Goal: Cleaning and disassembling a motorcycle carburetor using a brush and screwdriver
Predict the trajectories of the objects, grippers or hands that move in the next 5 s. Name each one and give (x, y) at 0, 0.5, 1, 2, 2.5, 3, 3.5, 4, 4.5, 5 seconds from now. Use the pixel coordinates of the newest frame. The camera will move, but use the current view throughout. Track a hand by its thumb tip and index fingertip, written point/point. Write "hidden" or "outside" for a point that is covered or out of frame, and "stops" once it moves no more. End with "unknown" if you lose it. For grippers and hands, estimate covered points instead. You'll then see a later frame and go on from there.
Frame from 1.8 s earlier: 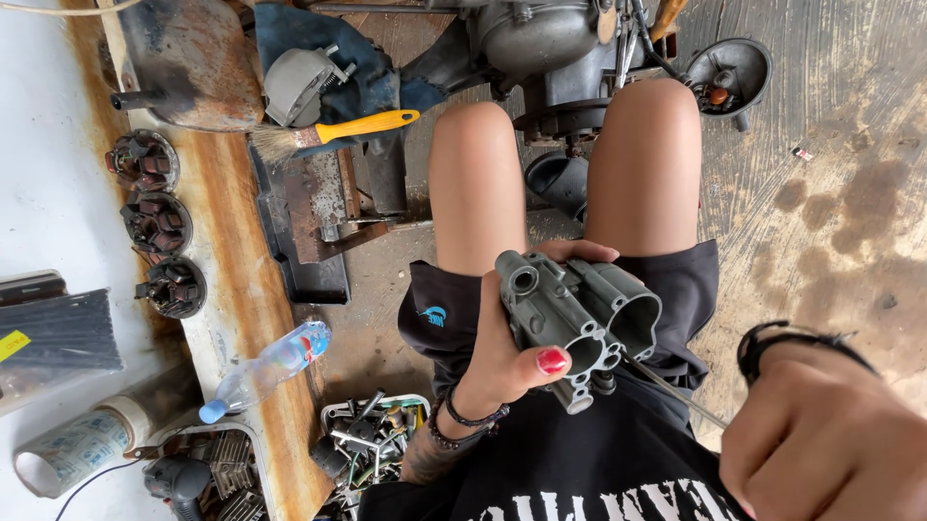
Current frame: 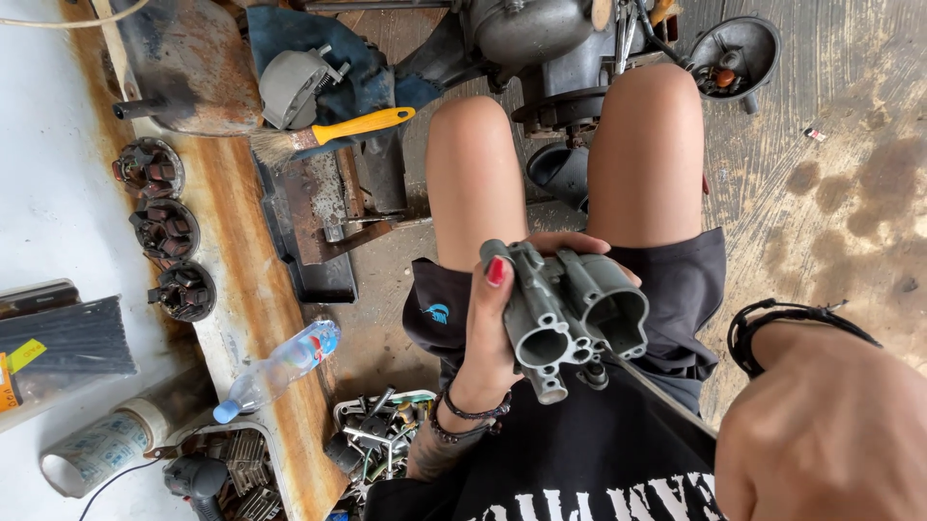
grey metal carburetor body: (565, 311) (573, 311) (550, 307) (543, 294) (494, 308) (474, 312) (444, 279) (420, 361) (407, 381) (416, 350)
brown-handled screwdriver: hidden hidden (862, 298) (748, 215) (838, 144) (764, 207) (855, 202) (684, 369) (645, 393) (624, 393)
left hand: (501, 256)/(602, 250) (513, 261)/(604, 247) (493, 262)/(576, 237) (476, 241)/(574, 231) (421, 271)/(521, 232) (401, 271)/(501, 238) (368, 286)/(432, 210) (393, 422)/(425, 301) (369, 430)/(417, 322) (365, 372)/(420, 295)

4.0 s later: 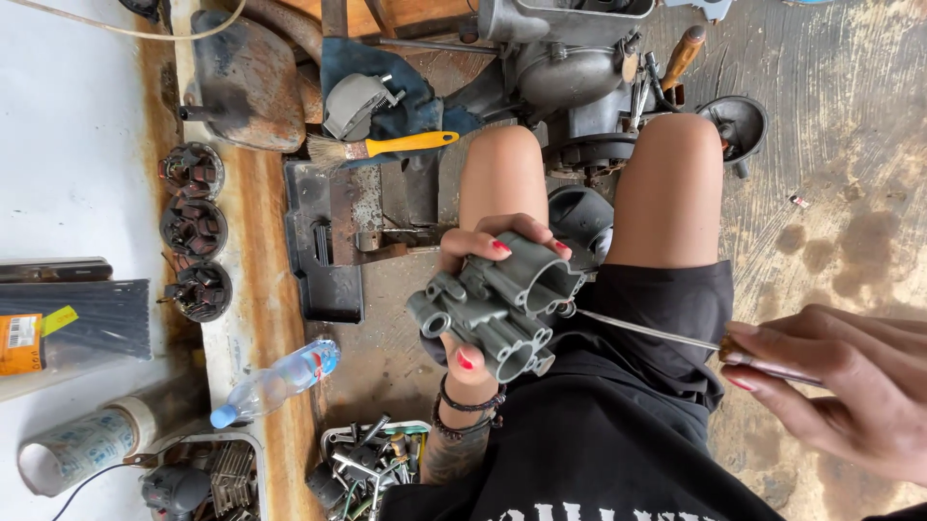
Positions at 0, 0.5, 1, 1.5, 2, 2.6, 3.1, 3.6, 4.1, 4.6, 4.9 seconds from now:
grey metal carburetor body: (495, 304) (493, 310) (495, 291) (491, 290) (505, 280) (513, 294) (518, 275) (530, 288) (518, 279) (502, 283) (508, 280)
brown-handled screwdriver: (713, 347) (685, 353) (667, 353) (670, 316) (643, 353) (657, 361) (642, 351) (658, 359) (643, 336) (643, 354) (622, 340)
left hand: (471, 353)/(501, 256) (462, 344)/(500, 266) (454, 303)/(499, 249) (454, 309)/(488, 250) (454, 276)/(498, 239) (469, 304)/(510, 255) (468, 265)/(512, 238) (489, 299)/(523, 251) (474, 280)/(511, 241) (447, 273)/(496, 238) (458, 273)/(502, 239)
right hand: (735, 383)/(753, 336) (703, 390)/(696, 326) (675, 392)/(697, 340) (678, 334)/(689, 324) (652, 360)/(705, 380) (653, 378)/(687, 392) (686, 349)/(672, 319) (632, 357)/(645, 400) (677, 321)/(659, 295) (640, 342)/(587, 346) (680, 355)/(614, 331)

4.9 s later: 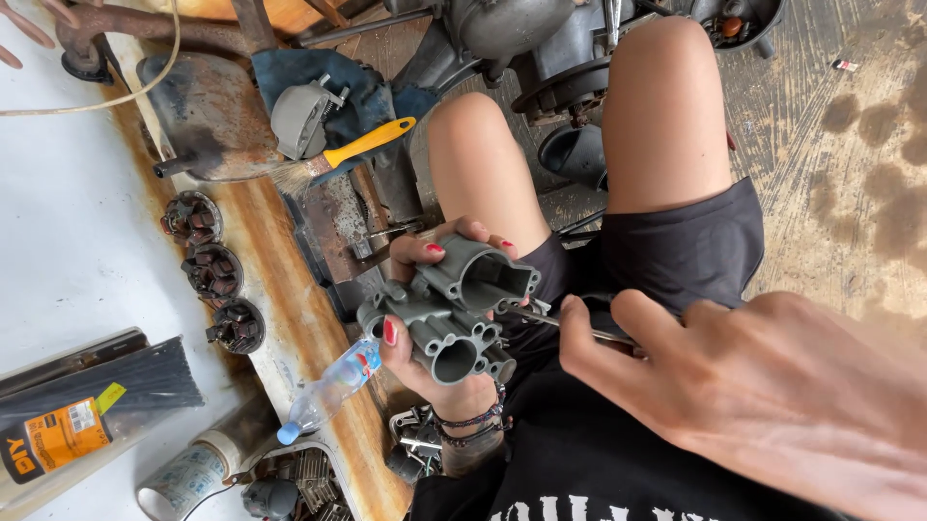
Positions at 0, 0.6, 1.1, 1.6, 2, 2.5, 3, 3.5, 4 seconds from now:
grey metal carburetor body: (452, 308) (468, 306) (459, 325) (459, 303) (443, 319) (401, 342) (377, 377) (486, 413) (478, 420)
brown-handled screwdriver: (601, 336) (607, 335) (609, 327) (591, 322) (676, 304) (603, 298) (457, 279) (446, 266) (448, 280)
left hand: (390, 320)/(440, 260) (399, 308)/(454, 257) (421, 360)/(445, 282) (398, 311)/(440, 260) (370, 312)/(428, 266) (346, 334)/(394, 289) (342, 366)/(357, 331) (462, 418)/(481, 410) (461, 431)/(486, 428)
right hand: (671, 339)/(589, 328) (664, 315)/(586, 302) (623, 343)/(596, 352) (626, 301)/(588, 299) (669, 318)/(642, 274) (601, 307)/(588, 293) (460, 295)/(469, 290) (452, 279)/(456, 273) (456, 291)/(459, 289)

